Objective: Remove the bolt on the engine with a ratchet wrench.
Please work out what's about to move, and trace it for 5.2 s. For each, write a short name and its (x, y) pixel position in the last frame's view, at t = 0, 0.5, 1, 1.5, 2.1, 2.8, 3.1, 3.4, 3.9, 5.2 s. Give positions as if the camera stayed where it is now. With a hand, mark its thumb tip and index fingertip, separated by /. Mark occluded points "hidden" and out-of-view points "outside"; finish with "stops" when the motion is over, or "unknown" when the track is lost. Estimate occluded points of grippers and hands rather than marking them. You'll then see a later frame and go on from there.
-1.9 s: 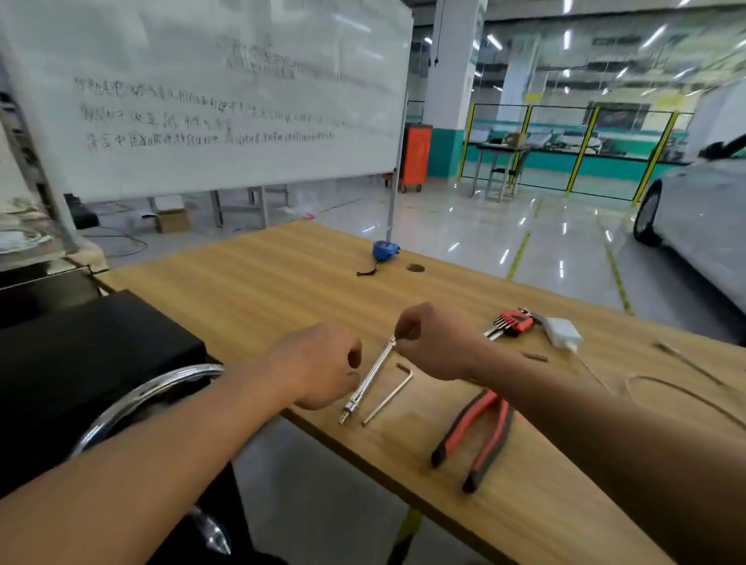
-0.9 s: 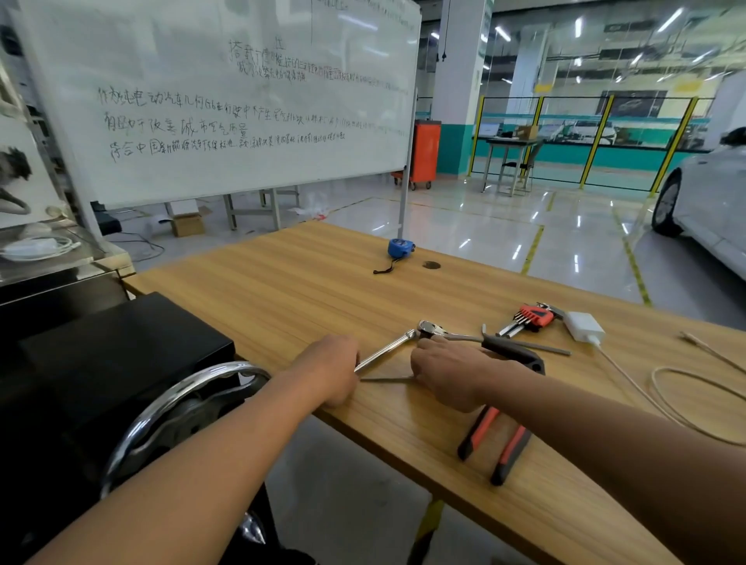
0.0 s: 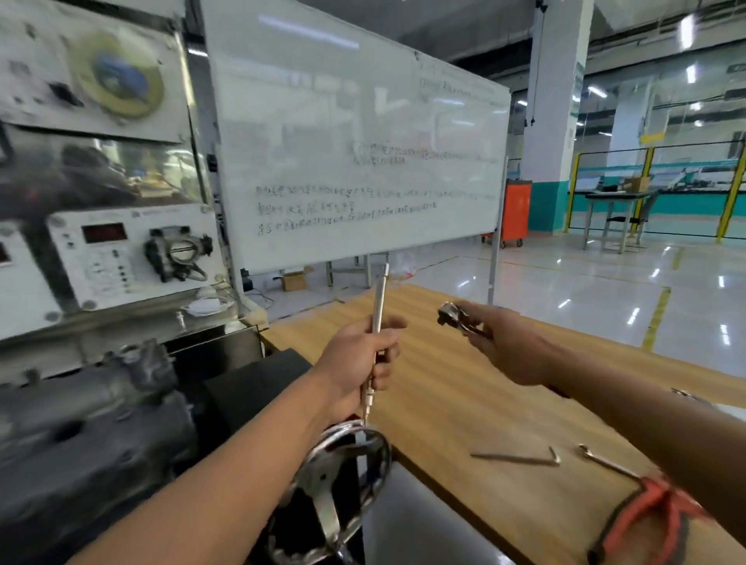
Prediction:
ratchet wrench with black grip: (484, 334) (27, 199) outside outside outside (83, 214) (97, 218) (1, 250) (98, 221) (160, 194)
chrome socket extension bar: (375, 340) outside outside outside outside (41, 342) (48, 341) (50, 358) (68, 337) (49, 319)
left hand: (394, 336)/(406, 332) outside outside outside outside (39, 216)/(20, 271) (48, 216)/(30, 262) (49, 219)/(57, 266) (55, 217)/(73, 260) (78, 190)/(43, 244)
right hand: (470, 334)/(445, 314) (73, 231)/outside outside outside (26, 230)/(126, 232) (99, 225)/(203, 234) (112, 233)/(203, 242) (96, 272)/(129, 290) (154, 235)/(166, 221) (178, 198)/(214, 209)

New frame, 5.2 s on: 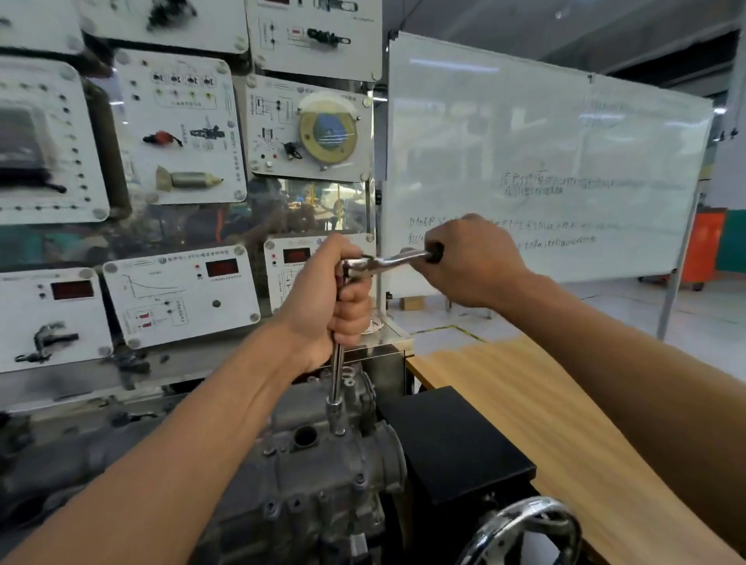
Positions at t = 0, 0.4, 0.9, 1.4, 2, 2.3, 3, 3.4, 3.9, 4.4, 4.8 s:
ratchet wrench with black grip: (417, 255) (365, 301) (343, 308) (307, 329) (323, 307) (343, 289) (343, 292) (350, 276) (348, 312) (320, 257) (182, 336)
chrome socket extension bar: (338, 355) (264, 389) (254, 388) (245, 404) (240, 387) (244, 387) (253, 385) (263, 427) (261, 388) (195, 364) (96, 419)
left hand: (360, 250)/(342, 295) (278, 275)/(264, 322) (269, 279)/(250, 324) (255, 280)/(255, 330) (246, 282)/(251, 326) (260, 280)/(250, 335) (264, 274)/(272, 309) (310, 288)/(297, 335) (289, 277)/(299, 321) (216, 241)/(195, 298) (108, 284)/(111, 342)
right hand: (410, 252)/(444, 265) (353, 309)/(404, 323) (335, 313)/(386, 327) (319, 344)/(350, 369) (322, 315)/(347, 327) (330, 293)/(370, 306) (355, 287)/(366, 295) (357, 280)/(354, 280) (327, 341)/(370, 340) (309, 276)/(341, 276) (194, 375)/(227, 368)

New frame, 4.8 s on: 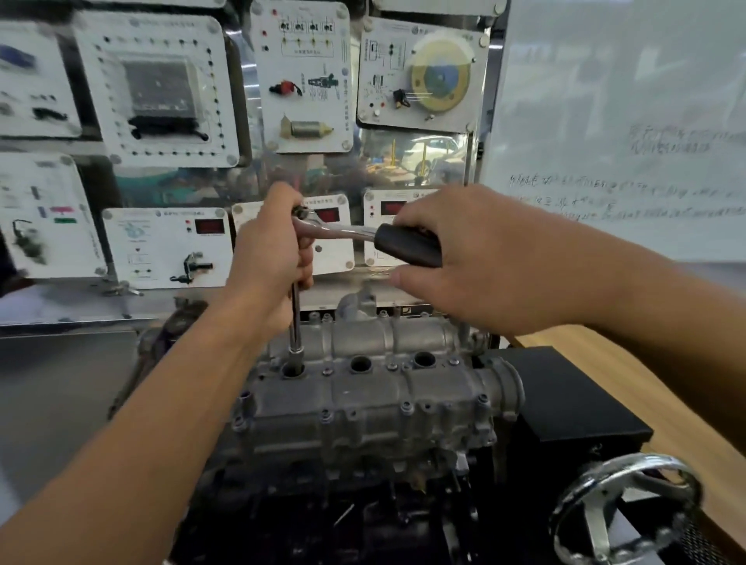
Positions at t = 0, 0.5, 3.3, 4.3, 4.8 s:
chrome socket extension bar: (295, 303) (314, 307) (318, 303) (319, 302) (328, 299)
left hand: (301, 198)/(312, 242) (312, 213)/(317, 243) (315, 204)/(325, 236) (325, 205)/(330, 242) (345, 204)/(339, 244)
right hand: (387, 270)/(411, 268) (383, 261)/(414, 258) (380, 274)/(393, 271) (382, 269)/(401, 272) (406, 264)/(414, 255)

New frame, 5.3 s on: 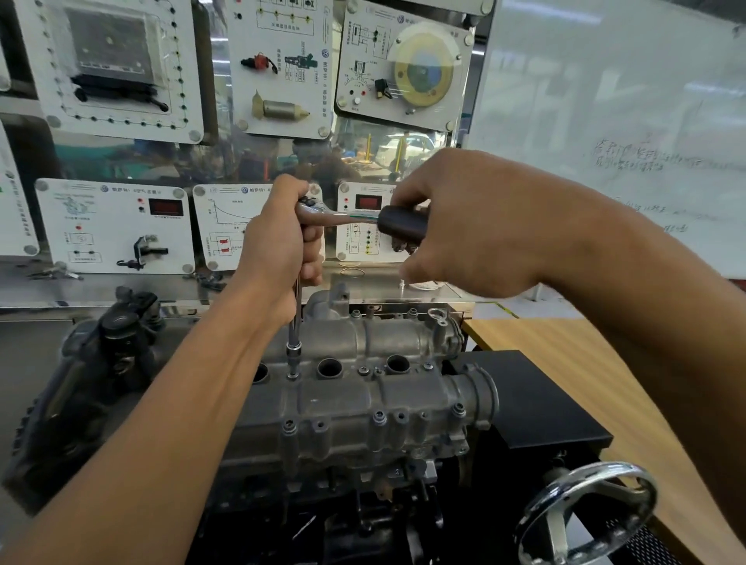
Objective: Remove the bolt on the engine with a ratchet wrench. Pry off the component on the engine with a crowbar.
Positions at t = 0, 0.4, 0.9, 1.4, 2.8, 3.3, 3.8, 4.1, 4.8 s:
ratchet wrench with black grip: (380, 219) (375, 206) (385, 206) (445, 249) outside outside outside hidden hidden
chrome socket extension bar: (296, 298) (308, 302) (311, 302) (332, 309) outside outside stops
L-shaped metal hex key (pry bar): hidden hidden hidden hidden outside outside outside (628, 422) (433, 378)
left hand: (307, 187)/(332, 232) (352, 203)/(329, 245) (356, 204)/(334, 242) (375, 206)/(362, 241) outside outside outside (593, 395)/(585, 411) (408, 362)/(419, 359)
right hand: (402, 261)/(401, 248) (380, 228)/(384, 207) (373, 241)/(377, 211) (410, 253)/(416, 245) outside outside outside (608, 414)/(584, 392) (464, 388)/(461, 389)

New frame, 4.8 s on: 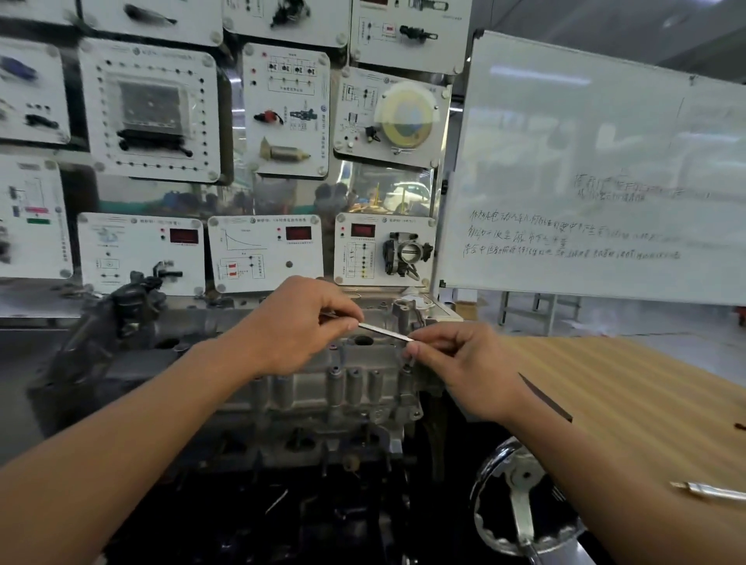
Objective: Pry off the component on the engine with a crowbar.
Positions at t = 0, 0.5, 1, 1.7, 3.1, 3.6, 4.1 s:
L-shaped metal hex key (pry bar): (375, 330) (368, 339) (377, 357) (416, 359) (389, 328) (393, 342) (378, 434)
left hand: (357, 320)/(368, 319) (346, 331)/(358, 329) (363, 356)/(365, 366) (419, 343)/(417, 373) (388, 312)/(369, 329) (394, 338)/(357, 358) (403, 361)/(387, 374)
right hand: (408, 346)/(404, 345) (401, 348)/(399, 347) (405, 357)/(404, 347) (416, 363)/(409, 351) (396, 336)/(420, 359) (395, 345)/(417, 360) (402, 357)/(408, 366)

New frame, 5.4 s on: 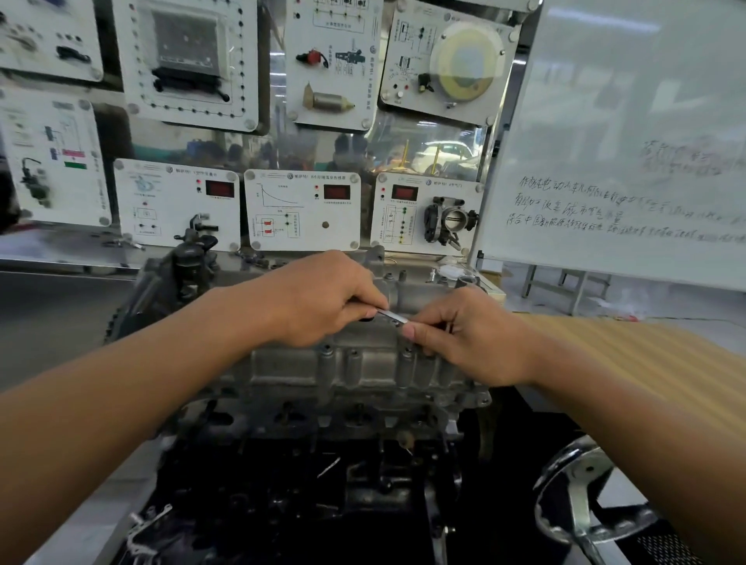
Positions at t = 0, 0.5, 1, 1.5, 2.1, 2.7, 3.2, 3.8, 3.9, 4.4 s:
L-shaped metal hex key (pry bar): (390, 315) (393, 322) (480, 416) (468, 353) (451, 353) (446, 285) (355, 339) (330, 344) stops
left hand: (377, 310)/(391, 321) (385, 320)/(358, 337) (487, 364)/(518, 358) (435, 345)/(437, 345) (426, 340)/(438, 343) (428, 283)/(446, 273) (339, 332)/(362, 320) (338, 337)/(353, 332) stops
right hand: (399, 323)/(436, 351) (398, 333)/(426, 357) (443, 370)/(426, 371) (468, 310)/(463, 340) (445, 330)/(501, 368) (449, 274)/(496, 331) (355, 341)/(400, 388) (299, 375)/(316, 400) (297, 378)/(312, 399) (307, 396)/(323, 389)

